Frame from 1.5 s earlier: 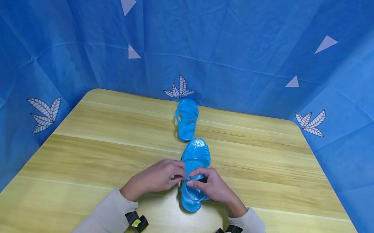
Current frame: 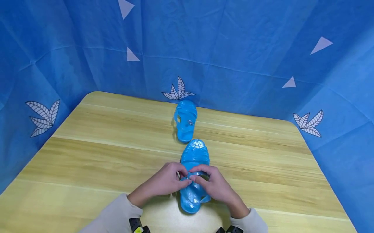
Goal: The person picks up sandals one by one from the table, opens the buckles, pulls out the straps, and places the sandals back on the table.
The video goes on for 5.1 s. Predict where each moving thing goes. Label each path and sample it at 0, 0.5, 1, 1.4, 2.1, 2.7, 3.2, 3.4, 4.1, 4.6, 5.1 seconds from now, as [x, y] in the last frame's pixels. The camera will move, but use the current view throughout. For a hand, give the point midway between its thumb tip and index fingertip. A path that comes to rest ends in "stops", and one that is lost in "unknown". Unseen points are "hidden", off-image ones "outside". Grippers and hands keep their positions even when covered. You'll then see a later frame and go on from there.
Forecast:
right hand: [191, 174] [192, 174] [194, 173] [194, 172] [195, 171] [205, 163] [200, 167] [200, 167] [197, 167] [196, 167] [200, 168]

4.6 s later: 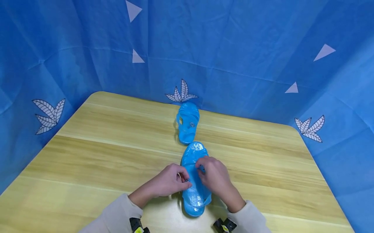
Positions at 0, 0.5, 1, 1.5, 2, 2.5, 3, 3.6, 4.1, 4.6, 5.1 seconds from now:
blue plastic sandal: [195, 179] [195, 179] [195, 179] [196, 179] [195, 180] [205, 175] [210, 149] [211, 135] [211, 135] stops
left hand: [192, 183] [192, 183] [192, 183] [192, 183] [191, 180] [199, 174] [207, 150] [209, 134] [211, 132] [209, 130] [210, 129]
right hand: [198, 169] [202, 169] [194, 167] [204, 162] [209, 178] [217, 177] [222, 152] [220, 138] [221, 137] [220, 135] [221, 133]

